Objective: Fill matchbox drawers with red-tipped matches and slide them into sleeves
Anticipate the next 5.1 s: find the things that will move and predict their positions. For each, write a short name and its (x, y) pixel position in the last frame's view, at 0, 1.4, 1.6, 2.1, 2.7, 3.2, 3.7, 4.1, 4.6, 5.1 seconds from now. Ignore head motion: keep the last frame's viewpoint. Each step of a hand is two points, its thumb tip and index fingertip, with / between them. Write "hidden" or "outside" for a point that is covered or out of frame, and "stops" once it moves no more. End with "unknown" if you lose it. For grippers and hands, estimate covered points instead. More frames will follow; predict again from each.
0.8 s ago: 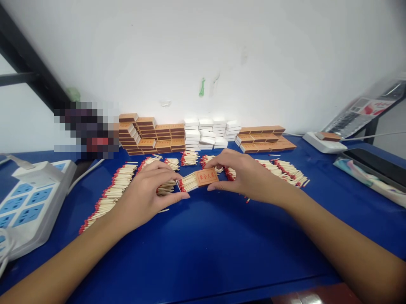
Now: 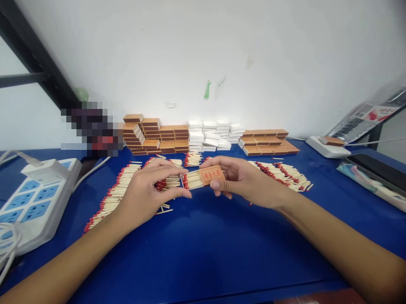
brown matchbox sleeve: (212, 174) (299, 112) (308, 130) (293, 138) (287, 139) stops
white matchbox drawer: hidden hidden hidden hidden hidden hidden hidden (225, 139) (224, 139) (198, 201)
left hand: (191, 193)/(188, 173) (193, 190)/(188, 183) (192, 190)/(187, 183) (190, 188)/(187, 184) (188, 187)/(187, 185) (187, 187)/(187, 186) (186, 186)/(187, 186) (186, 187)/(188, 187) (188, 187)/(188, 180) (194, 210)/(193, 194)
right hand: (207, 185)/(201, 172) (287, 118)/(284, 119) (298, 128)/(303, 132) (284, 142)/(296, 142) (279, 142)/(288, 140) (274, 149)/(298, 132) (271, 140)/(288, 130) (221, 141)/(219, 138) (220, 144)/(221, 148) (214, 180)/(216, 185)

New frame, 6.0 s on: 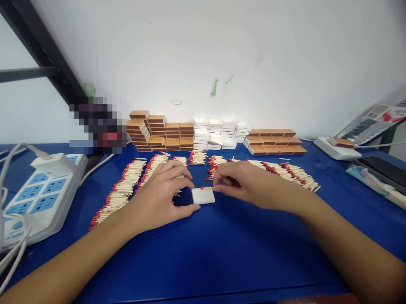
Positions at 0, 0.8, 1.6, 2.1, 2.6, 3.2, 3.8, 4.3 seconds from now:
red-tipped match: (204, 188) (204, 201) stops
right hand: (215, 186)/(222, 191) (215, 187)/(215, 193) (219, 179)/(223, 185) (222, 176)/(222, 179) (226, 177)/(229, 182) (224, 179)/(229, 184) (214, 182)/(224, 187) (224, 181)/(228, 185)

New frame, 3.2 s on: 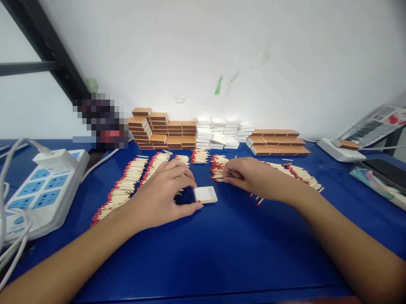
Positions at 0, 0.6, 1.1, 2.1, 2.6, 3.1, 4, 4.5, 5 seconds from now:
small bunch of red-tipped matches: (221, 179) (217, 183) (222, 181) (219, 180) (212, 184) (206, 196) (206, 199) stops
right hand: (226, 178)/(231, 184) (217, 181)/(226, 187) (226, 180)/(230, 185) (224, 178)/(228, 184) (218, 183)/(222, 188) (215, 190)/(216, 194) (208, 198)/(216, 206) (208, 197)/(212, 201) (207, 198)/(214, 202)

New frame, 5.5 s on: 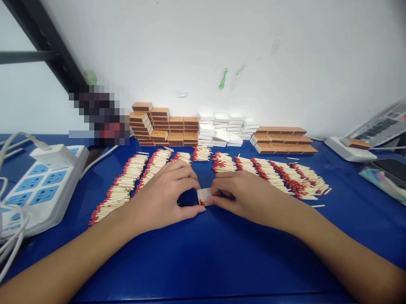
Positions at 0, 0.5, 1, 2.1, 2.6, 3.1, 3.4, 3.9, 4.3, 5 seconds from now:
white matchbox drawer: (208, 196) (223, 191) (217, 195) (209, 196) (207, 193) stops
red-tipped match: hidden hidden hidden hidden (222, 176) (206, 191) (207, 195) hidden hidden hidden
left hand: (205, 206)/(201, 195) (204, 204)/(200, 195) (209, 211)/(204, 195) (204, 207)/(200, 195) (203, 201)/(198, 191) (203, 197)/(197, 189) (204, 200)/(199, 190) (202, 198)/(198, 190) stops
right hand: (210, 198)/(220, 203) (223, 178)/(242, 184) (219, 193)/(230, 195) (227, 176)/(232, 181) (228, 175)/(233, 181) (214, 186)/(216, 192) (214, 190)/(216, 196) (225, 173)/(228, 178) (231, 175)/(234, 180) (229, 175)/(235, 182)

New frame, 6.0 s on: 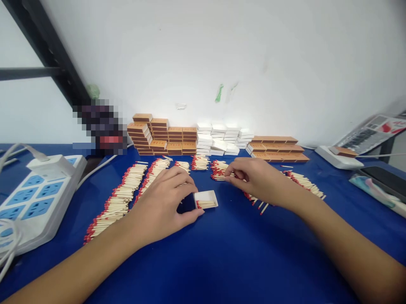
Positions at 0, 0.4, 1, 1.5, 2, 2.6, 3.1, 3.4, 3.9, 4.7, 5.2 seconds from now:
red-tipped match: (221, 178) (221, 182) (204, 201) hidden hidden hidden hidden hidden hidden hidden hidden
red-tipped match: hidden hidden hidden hidden hidden hidden (223, 182) (223, 181) (217, 183) (207, 202) hidden
right hand: (227, 177)/(228, 182) (228, 182)/(229, 188) (214, 200)/(214, 205) (229, 180)/(229, 185) (224, 181)/(218, 184) (223, 180)/(226, 184) (222, 179)/(232, 184) (225, 180)/(231, 184) (222, 183)/(227, 188) (205, 205)/(213, 208) (213, 201)/(221, 208)

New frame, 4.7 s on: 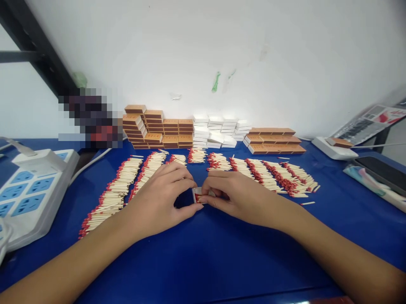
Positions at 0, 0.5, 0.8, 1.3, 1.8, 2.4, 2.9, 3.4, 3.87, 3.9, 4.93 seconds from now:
red-tipped match: hidden hidden hidden (216, 176) (219, 178) (218, 180) (202, 193) hidden hidden hidden hidden
right hand: (201, 197)/(209, 200) (209, 193)/(217, 200) (225, 170)/(227, 174) (226, 172)/(227, 177) (222, 175)/(226, 179) (218, 177)/(225, 182) (202, 191)/(208, 196) (216, 174)/(218, 178) (217, 173)/(220, 177) (217, 173)/(220, 177) (216, 178)/(219, 183)

